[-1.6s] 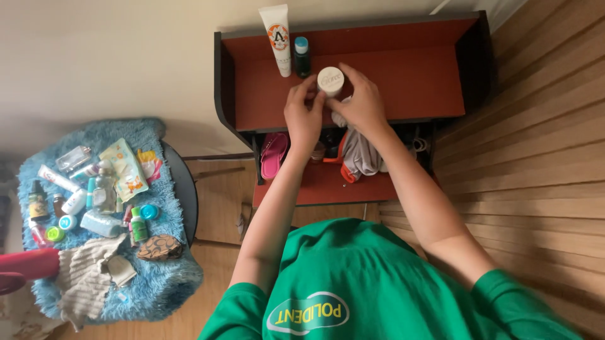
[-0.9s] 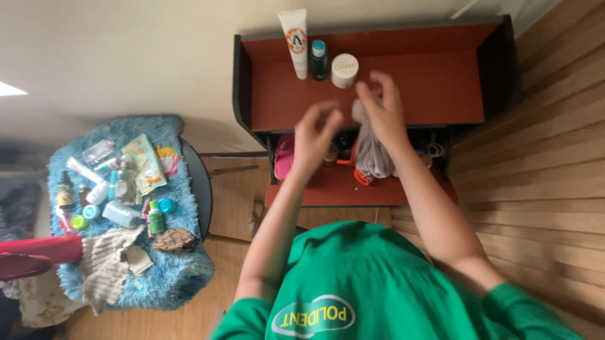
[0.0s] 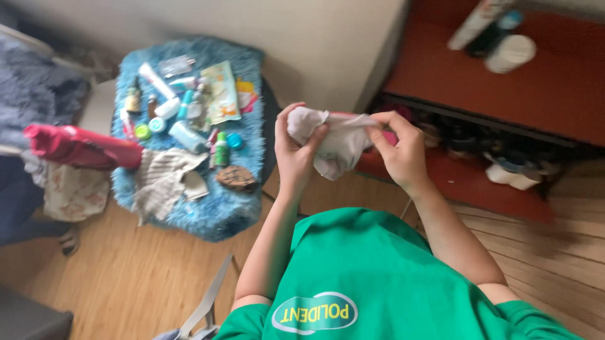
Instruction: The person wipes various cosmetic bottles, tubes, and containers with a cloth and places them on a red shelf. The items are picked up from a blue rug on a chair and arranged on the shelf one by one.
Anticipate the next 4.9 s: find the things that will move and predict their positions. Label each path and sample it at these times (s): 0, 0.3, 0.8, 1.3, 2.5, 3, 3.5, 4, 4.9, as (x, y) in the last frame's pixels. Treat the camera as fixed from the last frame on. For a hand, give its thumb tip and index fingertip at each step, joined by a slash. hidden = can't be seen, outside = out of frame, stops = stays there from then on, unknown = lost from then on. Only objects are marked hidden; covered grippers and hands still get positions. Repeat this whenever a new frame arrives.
pale cloth with orange trim: (336, 139) (274, 127) (260, 128) (262, 118) (423, 155) (430, 149) (439, 127) (445, 131) (473, 156)
small teal jar with white-rimmed lid: (233, 141) (233, 141) (256, 130) (289, 114) (388, 146) (405, 134) (411, 152) (413, 153) (430, 149)
left hand: (325, 126)/(298, 103) (251, 129)/(234, 120) (240, 133)/(240, 115) (253, 99)/(270, 110) (397, 122)/(421, 140) (425, 155)/(433, 113) (414, 157)/(435, 141) (416, 153)/(430, 150) (452, 164)/(454, 127)
right hand: (369, 128)/(372, 122) (290, 109)/(290, 111) (263, 124)/(265, 120) (251, 139)/(260, 126) (398, 178)/(415, 174) (456, 163)/(442, 127) (453, 145)/(444, 127) (494, 147)/(466, 121) (471, 152)/(476, 145)

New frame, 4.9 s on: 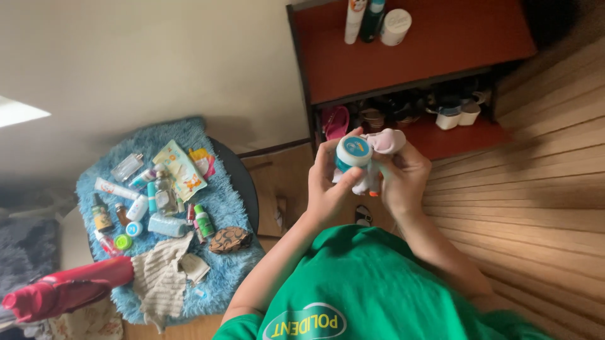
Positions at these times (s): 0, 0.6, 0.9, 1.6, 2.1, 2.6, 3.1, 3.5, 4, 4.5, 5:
pale cloth with orange trim: (380, 151) (449, 89) (448, 78) (439, 85) (384, 128) (236, 189) (198, 208) (194, 208) (170, 188) (230, 158) (375, 125)
small teal jar with white-rimmed lid: (353, 154) (401, 69) (406, 20) (400, 4) stops
green bottle with lime cap: (203, 222) (203, 222) (203, 222) (203, 222) (203, 222) (203, 222) (203, 222) (199, 200) (185, 193) (247, 158) (356, 113)
left hand: (361, 171)/(350, 137) (418, 73)/(404, 50) (417, 40)/(396, 20) (411, 32)/(397, 16) (385, 108)/(379, 101) (192, 183)/(194, 178) (197, 215)/(174, 214) (195, 212)/(174, 205) (135, 197)/(150, 183) (216, 177)/(229, 150) (343, 105)/(367, 95)
right hand: (376, 148)/(377, 140) (426, 74)/(440, 31) (422, 29)/outside (416, 13)/outside (399, 74)/(390, 71) (257, 186)/(260, 181) (202, 205)/(202, 202) (198, 205)/(196, 202) (177, 224)/(180, 197) (228, 192)/(230, 155) (365, 139)/(366, 114)

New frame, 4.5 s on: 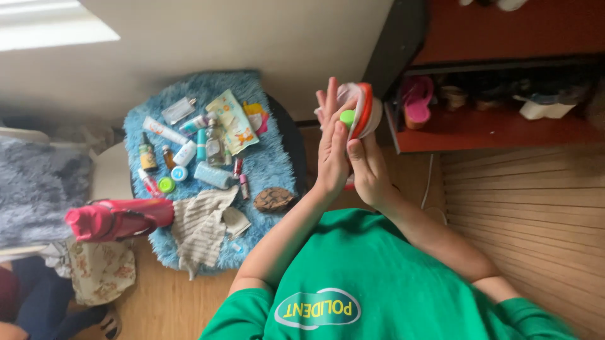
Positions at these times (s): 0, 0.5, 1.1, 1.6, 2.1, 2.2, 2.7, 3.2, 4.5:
pale cloth with orange trim: (361, 109) (504, 103) (600, 85) (593, 70) (551, 82) (557, 83) (555, 86) (564, 81) (510, 104)
green bottle with lime cap: (347, 120) (475, 89) (510, 85) (514, 52) (477, 40) (487, 37) (521, 54) (534, 66) (467, 62)
left hand: (343, 126)/(358, 102) (500, 70)/(521, 65) (535, 41)/(578, 34) (574, 3)/(600, 3) outside outside (571, 15)/(582, 14) (582, 34)/outside (525, 21)/(513, 14)
right hand: (354, 144)/(355, 107) (492, 116)/(494, 91) outside/(577, 104) (564, 101)/(558, 87) (572, 86)/(565, 61) (545, 98)/(553, 68) (570, 100)/(527, 101) (524, 98)/(514, 99) (512, 99)/(514, 99)

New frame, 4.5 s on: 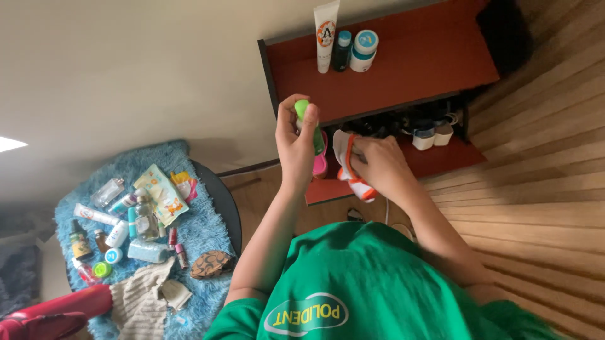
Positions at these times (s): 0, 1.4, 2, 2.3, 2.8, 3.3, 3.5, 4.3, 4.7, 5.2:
pale cloth with orange trim: (350, 162) (334, 161) (359, 132) (359, 128) (357, 126) (353, 131) (351, 132) (341, 129) stops
green bottle with lime cap: (310, 127) (289, 103) (343, 83) (336, 75) (328, 71) (326, 73) (321, 74) (308, 61) (303, 59) (301, 59)
white tube with orange logo: (325, 36) (325, 36) (325, 36) (313, 36) (311, 36) (302, 44) (288, 50) (285, 45) stops
left hand: (313, 109)/(309, 100) (261, 83)/(272, 72) (320, 79)/(306, 64) (322, 66)/(301, 49) (315, 65)/(304, 47) (302, 70)/(295, 51) (291, 79)/(284, 56) (301, 80)/(295, 64) (305, 82)/(293, 65) (304, 82)/(282, 63)
right hand: (348, 159)/(353, 156) (336, 144)/(335, 137) (337, 99)/(347, 76) (334, 90)/(342, 69) (327, 86)/(335, 68) (323, 88)/(333, 67) (316, 90)/(331, 78) (307, 75)/(318, 68) (309, 72)/(313, 63) (308, 71)/(313, 63)

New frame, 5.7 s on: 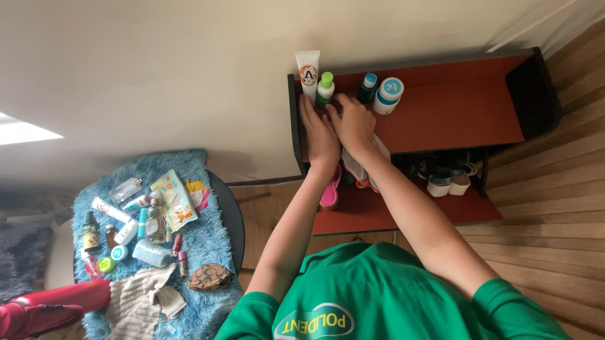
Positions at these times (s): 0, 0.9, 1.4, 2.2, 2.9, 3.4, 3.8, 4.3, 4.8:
pale cloth with orange trim: (354, 168) (332, 193) (210, 257) (151, 245) (83, 249) (67, 232) (104, 259) (304, 220) (300, 248)
white tube with orange logo: (308, 76) (293, 89) stops
clear bear-shaped bottle with gold cap: (156, 219) (156, 219) (156, 219) (156, 219) (142, 211) (175, 221) (219, 223) (279, 212) (279, 183)
left hand: (325, 116)/(305, 95) (336, 195)/(319, 167) (182, 255)/(181, 241) (134, 235)/(102, 237) (72, 250)/(94, 230) (86, 265)/(107, 247) (148, 252)/(172, 241) (237, 253)/(256, 237) (249, 223)/(271, 213)
right hand: (328, 105)/(334, 100) (351, 181)/(323, 164) (239, 261)/(232, 244) (155, 251)/(160, 242) (85, 279)/(87, 271) (69, 241)/(92, 224) (90, 255)/(109, 241) (322, 210)/(323, 195) (296, 264)/(290, 262)

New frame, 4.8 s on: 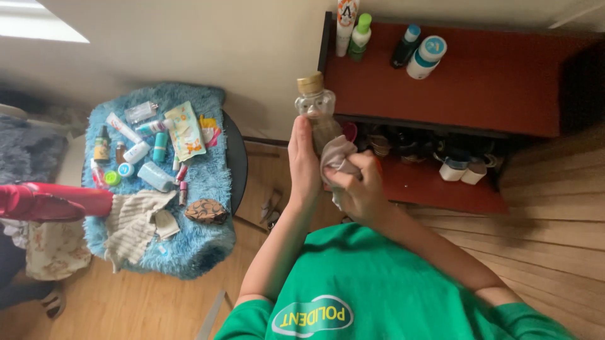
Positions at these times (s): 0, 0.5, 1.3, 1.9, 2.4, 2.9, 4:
pale cloth with orange trim: (339, 162) (335, 156) (310, 127) (299, 108) (299, 154) (332, 113) (315, 129)
clear bear-shaped bottle with gold cap: (320, 118) (300, 112) (278, 116) (307, 111) (299, 114) (319, 118) (317, 112)
left hand: (298, 123)/(319, 121) (301, 110)/(307, 98) (250, 89)/(290, 99) (279, 104)/(292, 82) (259, 93)/(270, 71) (306, 132)/(310, 95) (284, 90)/(313, 82)
right hand: (331, 181)/(328, 172) (334, 155)/(344, 134) (319, 141)/(318, 133) (298, 131)/(301, 112) (309, 168)/(301, 162) (320, 128)/(351, 98) (297, 150)/(313, 126)

